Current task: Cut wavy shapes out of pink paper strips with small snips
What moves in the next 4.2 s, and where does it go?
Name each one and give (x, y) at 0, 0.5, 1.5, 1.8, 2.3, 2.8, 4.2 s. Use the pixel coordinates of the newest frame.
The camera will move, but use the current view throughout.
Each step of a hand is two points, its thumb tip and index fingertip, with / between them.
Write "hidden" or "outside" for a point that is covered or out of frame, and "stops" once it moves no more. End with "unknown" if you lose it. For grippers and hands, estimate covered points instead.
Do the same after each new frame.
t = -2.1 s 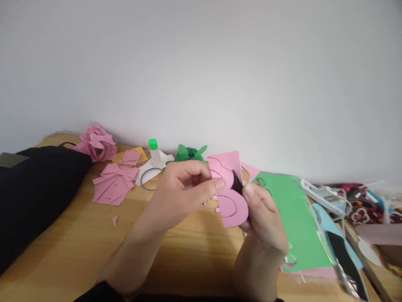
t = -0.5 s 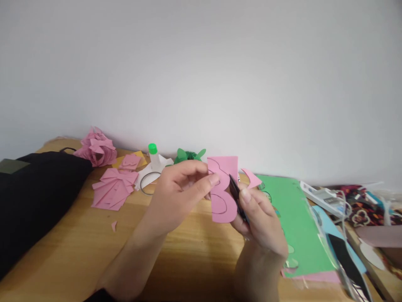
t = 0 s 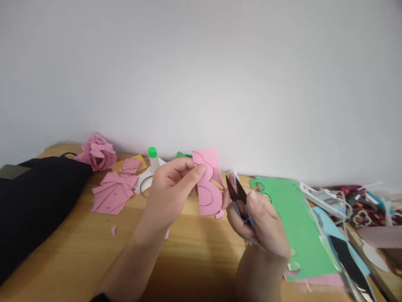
pink paper piece with drawn wavy outline: (207, 182) (210, 190) (215, 197) (214, 197) (212, 198) (214, 199) (210, 203)
small dark snips with blue handles: (241, 201) (233, 204) (232, 201) stops
left hand: (206, 166)/(203, 179) (212, 173)/(210, 187) (218, 181)/(218, 196) (218, 181)/(217, 196) (217, 184)/(213, 196) (215, 183)/(212, 198) (214, 181)/(204, 202)
right hand: (248, 191)/(227, 211) (236, 191)/(225, 215) (233, 189)/(228, 213) (232, 189)/(226, 214) (232, 191)/(226, 215) (231, 191)/(227, 216) (229, 194)/(225, 216)

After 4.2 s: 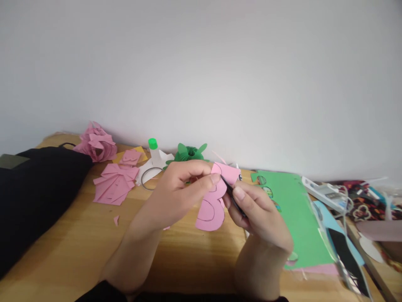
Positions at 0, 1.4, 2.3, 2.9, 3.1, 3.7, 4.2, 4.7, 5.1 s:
pink paper piece with drawn wavy outline: (214, 197) (216, 201) (232, 201) (235, 203) (236, 202) (235, 201) (233, 203) (229, 206) (228, 206)
small dark snips with blue handles: (234, 196) (235, 195) (238, 187) (239, 184) (239, 184) (238, 184) (239, 187) (240, 197) (239, 197)
left hand: (217, 175)/(207, 196) (216, 172)/(203, 193) (224, 175)/(216, 201) (224, 175)/(215, 201) (225, 174)/(216, 200) (224, 174)/(218, 201) (224, 174)/(216, 199) stops
right hand: (233, 188)/(228, 210) (234, 186)/(235, 211) (239, 182)/(241, 210) (239, 181)/(239, 213) (240, 182)/(238, 210) (239, 181)/(239, 210) (239, 180)/(239, 210) (239, 183)/(231, 207) (238, 183)/(230, 206)

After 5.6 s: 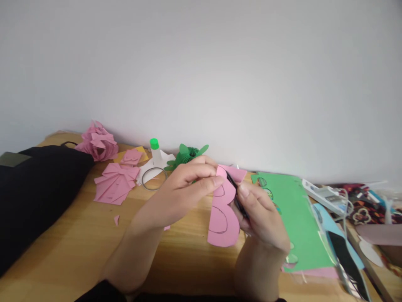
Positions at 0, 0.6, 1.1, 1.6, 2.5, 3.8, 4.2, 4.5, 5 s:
pink paper piece with drawn wavy outline: (223, 206) (221, 209) (221, 208) (216, 208) (212, 210) (207, 206) (206, 207) (204, 208) (201, 209)
left hand: (223, 177)/(213, 196) (225, 175)/(218, 199) (224, 176)/(213, 199) (224, 175)/(221, 200) (221, 178)/(225, 201) (221, 176)/(224, 200) (221, 176)/(224, 201) (221, 178)/(220, 204) (219, 180)/(212, 204)
right hand: (238, 185)/(238, 213) (239, 186)/(240, 214) (239, 186)/(243, 218) (238, 186)/(238, 216) (237, 189)/(232, 212) (236, 186)/(234, 212) (235, 185)/(231, 212) (235, 187)/(228, 210) (236, 190)/(227, 213)

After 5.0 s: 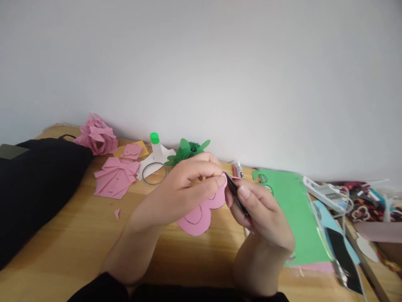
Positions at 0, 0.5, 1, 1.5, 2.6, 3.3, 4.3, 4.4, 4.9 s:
pink paper piece with drawn wavy outline: (203, 206) (211, 214) (245, 209) (257, 207) (236, 207) (214, 142) (218, 148) stops
small dark snips with blue handles: (236, 195) (247, 204) (278, 226) (300, 237) (383, 291) (248, 178) (240, 181) stops
left hand: (222, 177)/(215, 201) (234, 186)/(223, 208) (270, 205)/(265, 208) (273, 192)/(268, 192) (236, 214)/(232, 239) (227, 144)/(224, 159) (230, 148)/(228, 168) stops
right hand: (239, 187)/(229, 210) (248, 194)/(242, 219) (280, 211)/(268, 223) (310, 220)/(280, 220) unknown

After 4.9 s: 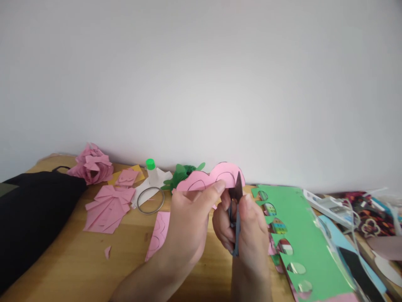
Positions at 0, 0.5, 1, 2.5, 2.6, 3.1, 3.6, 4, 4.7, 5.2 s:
pink paper piece with drawn wavy outline: (211, 180) (211, 179) (212, 179) (211, 178) (211, 178) (211, 176) (209, 174) (195, 200) (190, 211) (189, 214)
small dark snips with blue handles: (236, 212) (236, 213) (236, 211) (237, 213) (237, 213) (236, 213) (233, 211) (209, 240) (202, 244) (203, 246)
left hand: (223, 178)/(225, 200) (223, 177)/(222, 198) (222, 178)/(223, 196) (224, 179)/(226, 192) (224, 179)/(226, 190) (225, 177)/(223, 188) (223, 178)/(219, 187) (203, 199)/(203, 199) (196, 212)/(196, 213) (199, 217)/(196, 220)

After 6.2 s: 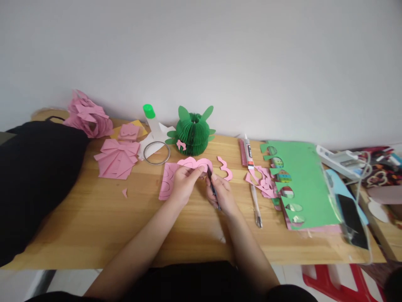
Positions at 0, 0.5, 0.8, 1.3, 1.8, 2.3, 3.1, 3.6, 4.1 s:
pink paper piece with drawn wavy outline: (195, 164) (197, 164) (197, 165) (197, 164) (197, 163) (198, 161) (199, 160) (201, 158) (200, 157)

